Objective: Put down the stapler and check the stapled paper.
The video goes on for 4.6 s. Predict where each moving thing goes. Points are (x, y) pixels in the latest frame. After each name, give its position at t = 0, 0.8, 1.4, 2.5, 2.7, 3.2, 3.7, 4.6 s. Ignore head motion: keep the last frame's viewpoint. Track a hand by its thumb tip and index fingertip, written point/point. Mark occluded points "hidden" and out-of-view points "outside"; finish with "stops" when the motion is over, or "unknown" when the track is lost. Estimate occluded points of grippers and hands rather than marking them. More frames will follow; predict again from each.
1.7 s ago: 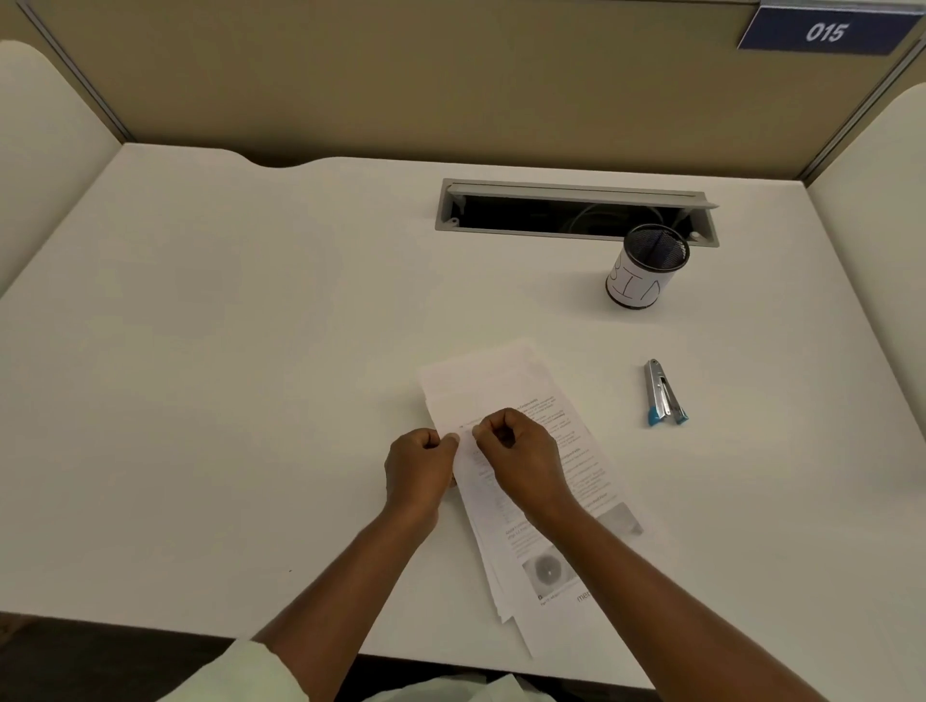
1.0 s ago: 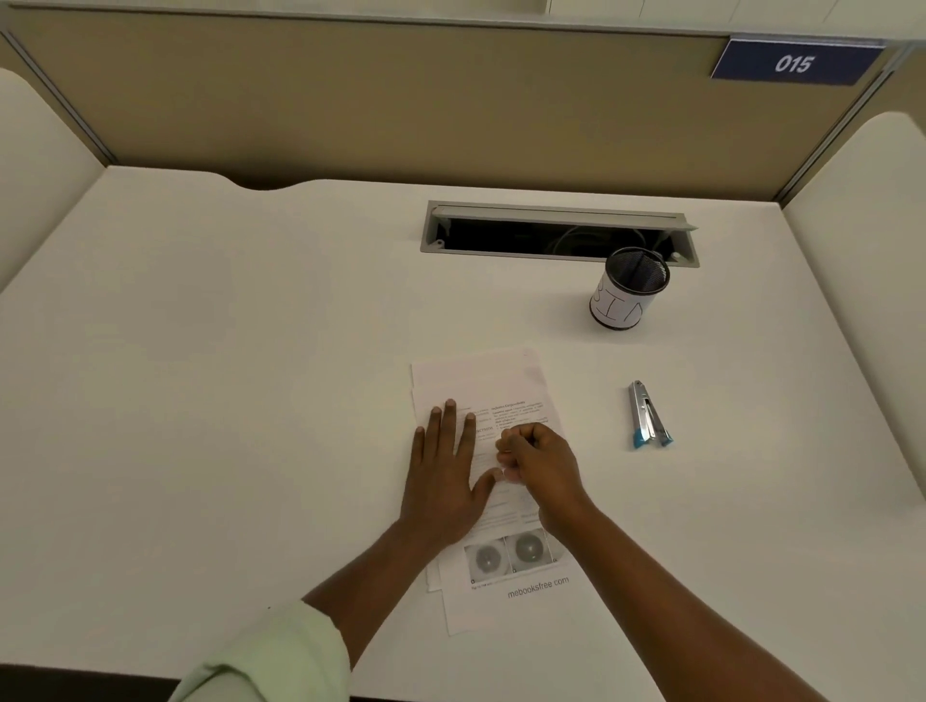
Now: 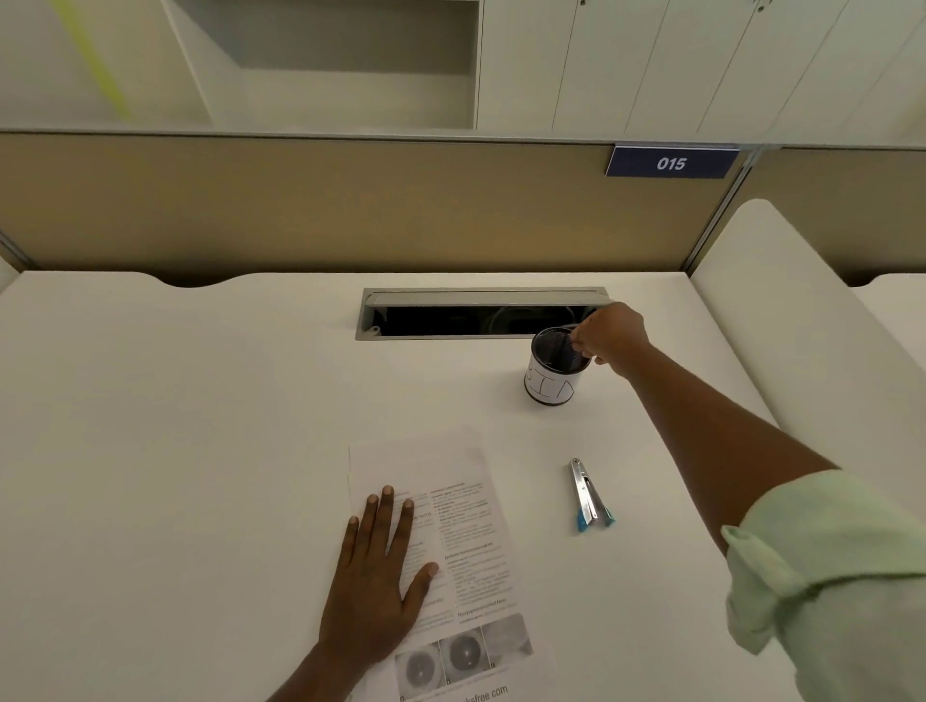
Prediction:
stack of printed paper sheets: (437, 564) (437, 564) (435, 571) (420, 536) (418, 536) (428, 537) (395, 451) (418, 432)
left hand: (429, 564)/(405, 504) (430, 566)/(403, 503) (395, 514)/(371, 448) (385, 482)/(366, 430) (376, 463)/(343, 441) (364, 510)/(371, 484) (318, 447)/(308, 422) (350, 460)/(350, 448)
right hand: (584, 344)/(585, 347) (470, 533)/(485, 491) (466, 577)/(480, 507) (460, 587)/(482, 508) (460, 587)/(482, 508) (480, 493)/(479, 486) (470, 447)/(467, 424) (488, 453)/(485, 445)

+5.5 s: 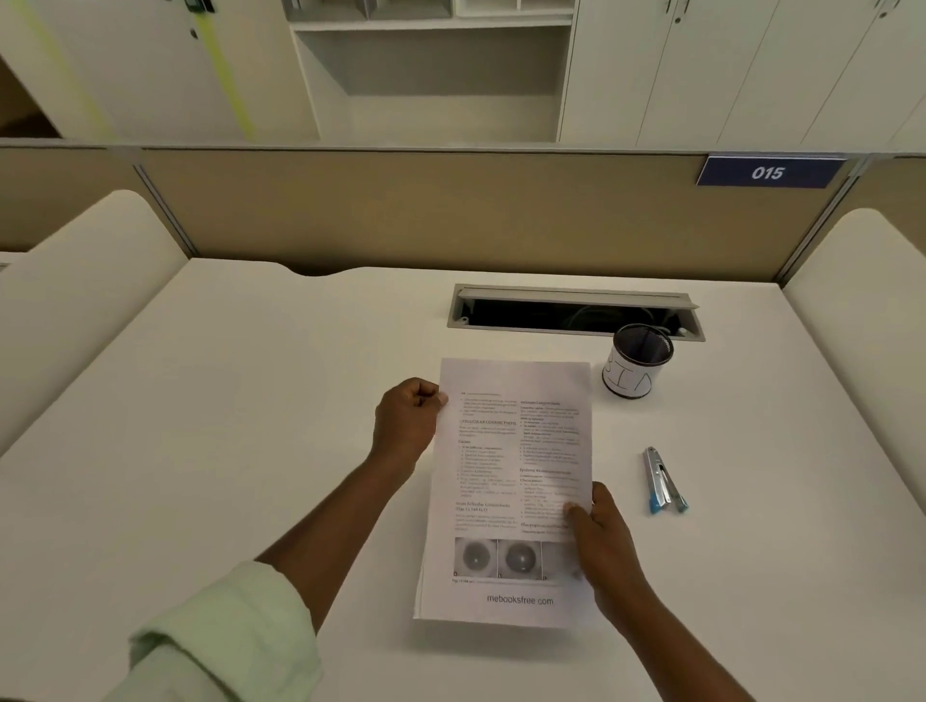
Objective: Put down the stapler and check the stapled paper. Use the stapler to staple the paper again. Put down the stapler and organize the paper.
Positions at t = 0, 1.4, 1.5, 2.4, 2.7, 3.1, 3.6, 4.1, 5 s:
stack of printed paper sheets: (509, 488) (466, 533) (458, 541) (455, 553) (449, 547) (448, 543) (451, 542) (452, 547) (478, 509)
silver and blue stapler: (663, 482) (604, 453) (588, 444) (558, 458) (565, 472) (564, 475) (562, 480) (566, 471) (650, 459)
left hand: (441, 397)/(441, 404) (461, 432)/(461, 438) (470, 435)/(470, 440) (512, 464)/(513, 468) (509, 461)/(511, 468) (514, 462)/(514, 470) (519, 464)/(521, 472) (515, 462)/(517, 470) (444, 414)/(446, 417)
right hand: (574, 505)/(567, 492) (587, 442)/(592, 430) (571, 439)/(574, 430) (537, 471)/(542, 449) (537, 474)/(549, 469) (535, 486)/(546, 473) (534, 496)/(548, 484) (539, 480)/(551, 473) (613, 450)/(669, 448)

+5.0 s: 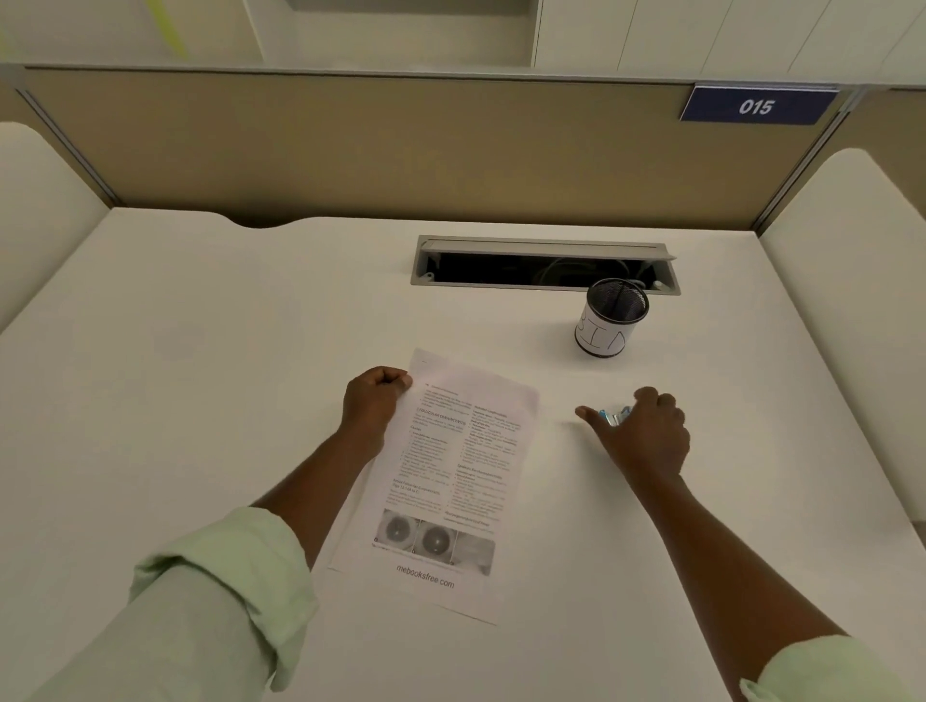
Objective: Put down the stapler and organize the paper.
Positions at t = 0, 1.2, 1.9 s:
stack of printed paper sheets: (446, 478) (441, 389) (438, 382)
silver and blue stapler: (621, 420) (623, 439) (623, 439)
left hand: (407, 380)/(409, 383) (432, 427)/(389, 387) (430, 413)/(393, 370)
right hand: (584, 411)/(640, 407) (470, 408)/(498, 378) (474, 407)/(506, 365)

